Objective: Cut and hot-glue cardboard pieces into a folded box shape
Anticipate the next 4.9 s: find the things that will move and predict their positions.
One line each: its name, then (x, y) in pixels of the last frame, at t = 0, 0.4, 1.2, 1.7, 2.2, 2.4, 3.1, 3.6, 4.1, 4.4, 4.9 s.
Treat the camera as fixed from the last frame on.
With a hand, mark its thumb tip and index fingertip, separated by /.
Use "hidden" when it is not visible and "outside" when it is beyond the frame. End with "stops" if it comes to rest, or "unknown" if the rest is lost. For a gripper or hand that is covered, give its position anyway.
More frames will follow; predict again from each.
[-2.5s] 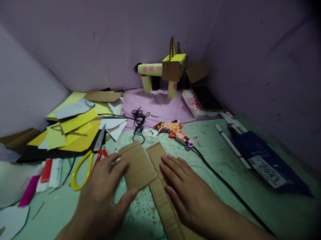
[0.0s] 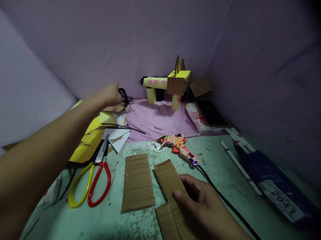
small rectangular cardboard piece: (138, 181) (139, 181) (141, 186) (147, 171) (149, 167) (150, 166) (148, 163) (147, 162) (147, 162) (147, 163) (147, 170)
long notched cardboard piece: (175, 207) (177, 211) (172, 217) (170, 213) (170, 211) (171, 211) (171, 211) (170, 211) (170, 212) (170, 213) (177, 224)
tangled black string: (125, 99) (132, 105) stops
left hand: (127, 95)/(123, 91) (135, 178)/(136, 156) (135, 174)/(131, 160) (136, 164)/(137, 157) (150, 181)/(152, 165) (151, 186)/(158, 169) (156, 192)/(158, 171) (157, 193)/(158, 172) (157, 193)/(159, 172) (154, 193)/(160, 172) (141, 183)/(150, 170)
right hand: (175, 191)/(165, 181) (175, 177)/(174, 158) (176, 206)/(172, 184) (174, 208)/(167, 182) (176, 209)/(162, 186) (176, 207)/(171, 181) (174, 207)/(168, 182) (173, 208)/(167, 182) (172, 207)/(166, 182) (173, 209)/(167, 182) (194, 196)/(186, 175)

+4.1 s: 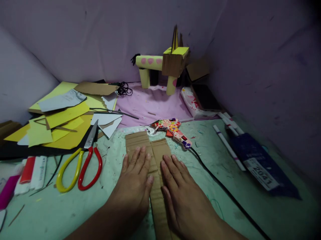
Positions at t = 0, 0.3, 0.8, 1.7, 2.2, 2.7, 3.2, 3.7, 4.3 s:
small rectangular cardboard piece: (139, 147) (139, 147) (140, 153) (131, 142) stops
long notched cardboard piece: (161, 189) (161, 191) (167, 199) (165, 196) (164, 197) (129, 179) (140, 175) (136, 173) (136, 176)
colorful patterned hot glue gun: (172, 127) (172, 127) (172, 127) (176, 123) (210, 114) (218, 120) (219, 138) (184, 169) (180, 169)
left hand: (149, 174)/(152, 155) (146, 174)/(152, 155) (132, 166)/(142, 153) (152, 191)/(141, 199) (149, 180)/(145, 185) (109, 178)/(124, 173) (119, 180)/(126, 171) (114, 179)/(127, 168) (115, 180)/(126, 169)
right hand: (164, 186)/(158, 164) (164, 187)/(159, 164) (185, 174)/(178, 155) (179, 140)/(184, 140) (225, 132)/(208, 141) (215, 149)/(195, 137) (213, 162)/(199, 149) (182, 191)/(169, 175) (181, 193)/(167, 181)

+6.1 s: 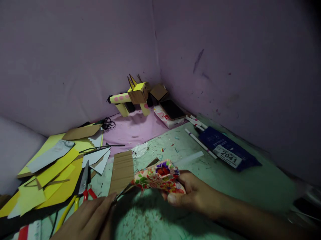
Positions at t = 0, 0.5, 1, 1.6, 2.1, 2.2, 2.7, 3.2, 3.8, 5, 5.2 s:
colorful patterned hot glue gun: (160, 177) (159, 177) (164, 170) (159, 178) (162, 178) (162, 178) (163, 175) (162, 176) (164, 173) (170, 166) (169, 168)
right hand: (166, 204)/(163, 196) (166, 202)/(163, 196) (167, 190)/(158, 186) (163, 200)/(163, 200) (164, 199)/(167, 201) (164, 200)/(166, 203) (164, 195)/(167, 196) (163, 199)/(161, 200) (165, 193)/(158, 190) (171, 184)/(168, 183) (170, 186)/(166, 184)

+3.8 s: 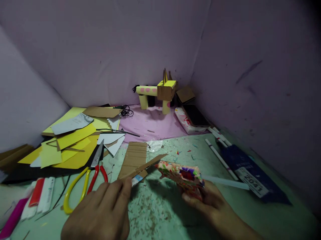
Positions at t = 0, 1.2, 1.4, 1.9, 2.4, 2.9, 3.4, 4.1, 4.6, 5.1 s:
colorful patterned hot glue gun: (183, 175) (188, 170) (186, 171) (188, 170) (186, 172) (183, 175) (182, 175) (192, 166) (187, 170) (190, 167)
right hand: (182, 195)/(174, 189) (186, 187)/(182, 185) (185, 190)/(179, 185) (186, 187)/(183, 187) (183, 191)/(177, 187) (181, 194)/(172, 185) (182, 195)/(174, 191) (190, 183)/(186, 180) (186, 187)/(180, 185) (188, 183)/(183, 176)

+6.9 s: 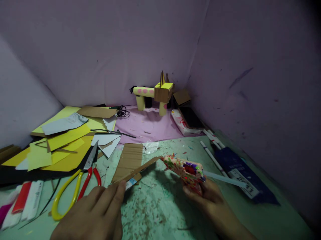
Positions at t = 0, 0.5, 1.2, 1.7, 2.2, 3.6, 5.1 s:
long notched cardboard piece: (136, 171) (133, 170) (136, 171) (137, 172) (136, 173) (140, 173) (157, 195)
colorful patterned hot glue gun: (185, 169) (185, 169) (186, 166) (185, 167) (183, 170) (175, 183) (177, 152)
left hand: (110, 206)/(123, 185) (110, 202)/(120, 182) (113, 204)/(123, 182) (112, 204)/(125, 182) (112, 207)/(125, 184) (116, 209)/(129, 187) (132, 185)/(133, 193)
right hand: (183, 187)/(178, 184) (184, 186)/(176, 178) (184, 184)/(176, 176) (183, 186)/(178, 183) (181, 188)/(177, 186) (173, 205)/(161, 190) (164, 184)/(170, 185)

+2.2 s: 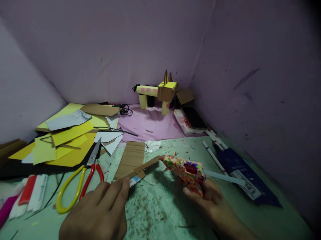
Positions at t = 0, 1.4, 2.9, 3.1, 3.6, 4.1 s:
small rectangular cardboard piece: (132, 158) (132, 158) (132, 158) (132, 162) (119, 152) (137, 166)
long notched cardboard piece: (139, 170) (142, 171) (160, 192) (171, 193) (162, 205) (166, 205)
colorful patterned hot glue gun: (185, 169) (176, 182) (179, 151) stops
left hand: (115, 202)/(128, 180) (119, 205)/(131, 183) (135, 181)/(136, 190) (124, 168)/(117, 163) (119, 162)/(116, 166) (132, 174)/(129, 178)
right hand: (184, 186)/(179, 184) (174, 203)/(163, 188) (167, 182)/(172, 183) (176, 184)/(182, 188) (166, 196)/(173, 202) (172, 196)/(178, 209)

